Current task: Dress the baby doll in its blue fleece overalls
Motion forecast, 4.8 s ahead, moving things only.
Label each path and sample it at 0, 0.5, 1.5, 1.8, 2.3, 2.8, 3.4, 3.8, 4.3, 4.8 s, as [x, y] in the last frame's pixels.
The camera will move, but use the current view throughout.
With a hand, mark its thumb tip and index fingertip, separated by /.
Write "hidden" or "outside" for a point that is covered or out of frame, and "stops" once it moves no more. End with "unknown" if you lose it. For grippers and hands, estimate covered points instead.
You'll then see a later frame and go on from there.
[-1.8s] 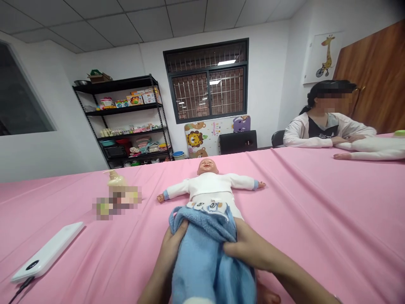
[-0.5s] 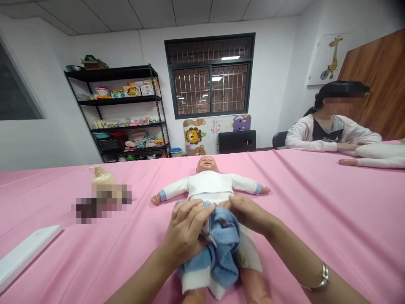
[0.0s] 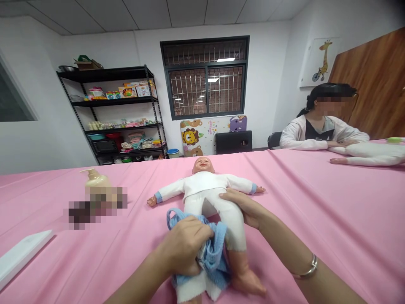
blue fleece overalls: [208, 258] [210, 261] [204, 238] [205, 242] [205, 239] [209, 243] [210, 238] [210, 241] [204, 233] [202, 232]
left hand: [203, 255]/[209, 247] [212, 247]/[220, 251] [209, 195]/[209, 196] [207, 199]/[208, 198] [209, 201]/[210, 204] [206, 203]/[208, 201] [212, 212]/[213, 207] [206, 208]/[210, 201] [260, 294]/[254, 283] [252, 292]/[246, 290]
right hand: [220, 196]/[214, 192] [223, 188]/[212, 189] [214, 195]/[209, 191] [224, 231]/[210, 196] [229, 212]/[226, 212] [228, 219]/[229, 219] [222, 211]/[226, 210] [219, 212]/[216, 210] [220, 216]/[214, 210] [220, 220]/[214, 212]

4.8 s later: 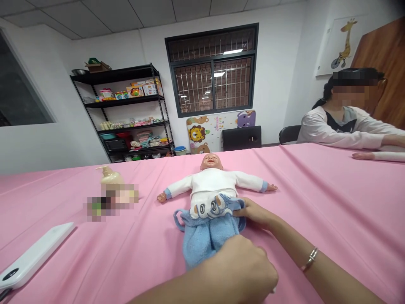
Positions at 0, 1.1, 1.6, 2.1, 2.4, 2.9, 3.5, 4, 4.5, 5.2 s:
blue fleece overalls: [212, 228] [208, 227] [215, 214] [214, 219] [218, 224] [222, 223] [217, 217] [218, 214] [219, 217] [221, 229]
baby doll in white top with blue cuffs: [213, 200] [211, 199] [213, 196] [213, 198] [214, 199] [218, 199] [214, 194] [215, 194] [216, 197] [217, 208]
left hand: [265, 289]/[259, 287] [261, 262]/[258, 254] [260, 268]/[269, 271] [269, 265]/[268, 266] outside/[272, 296] [204, 218]/[201, 188] [202, 191]/[204, 189] [198, 194]/[199, 191] unknown

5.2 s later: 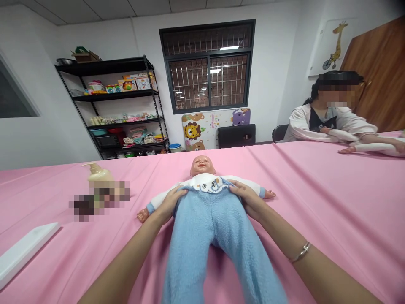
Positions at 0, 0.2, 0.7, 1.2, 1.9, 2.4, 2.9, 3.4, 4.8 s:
blue fleece overalls: [213, 226] [213, 224] [212, 225] [211, 214] [217, 219] [215, 222] [213, 225] stops
baby doll in white top with blue cuffs: [209, 206] [210, 206] [208, 205] [209, 197] [210, 201] [211, 199] [210, 201] [209, 203] [210, 204]
left hand: [188, 190]/[192, 187] [185, 187]/[186, 185] [175, 215]/[184, 209] [189, 208]/[193, 194] [176, 185]/[172, 182] unknown
right hand: [229, 187]/[224, 181] [234, 185]/[231, 177] [230, 190]/[226, 195] [230, 191]/[227, 185] [238, 177]/[242, 173] [160, 194]/[155, 192] unknown

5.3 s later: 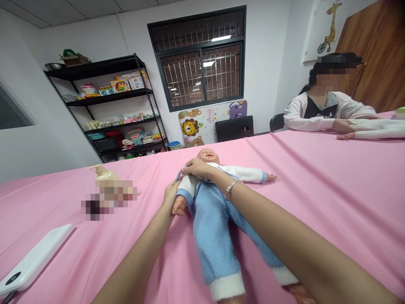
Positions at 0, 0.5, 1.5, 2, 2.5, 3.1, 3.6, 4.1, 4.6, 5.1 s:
right hand: [183, 173]/[185, 176] [198, 157]/[199, 155] [233, 170]/[234, 174] [254, 177]/[256, 171] [252, 161]/[271, 148] [239, 179]/[228, 166] [236, 174]/[233, 173] [227, 164]/[226, 164] [216, 164]/[214, 165] [229, 182]/[225, 168]

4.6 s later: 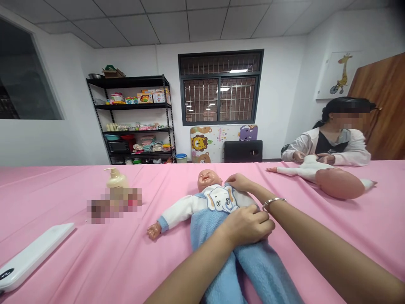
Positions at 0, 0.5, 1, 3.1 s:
left hand: [269, 229]/[267, 226] [234, 220]/[238, 213] [210, 205]/[205, 212] unknown
right hand: [228, 186]/[225, 186] [240, 207]/[236, 191] [241, 198]/[237, 190] unknown

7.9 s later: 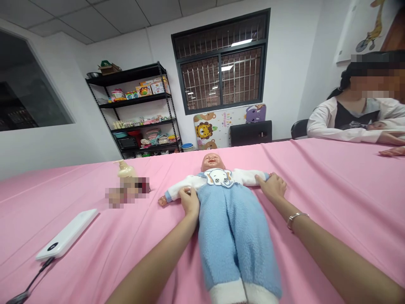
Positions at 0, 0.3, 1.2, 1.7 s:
blue fleece overalls: [228, 221] [228, 221] [229, 209] [225, 208]
right hand: [257, 177]/[270, 176] [253, 180]/[253, 181] [227, 266]/[229, 255] [233, 253]/[237, 242]

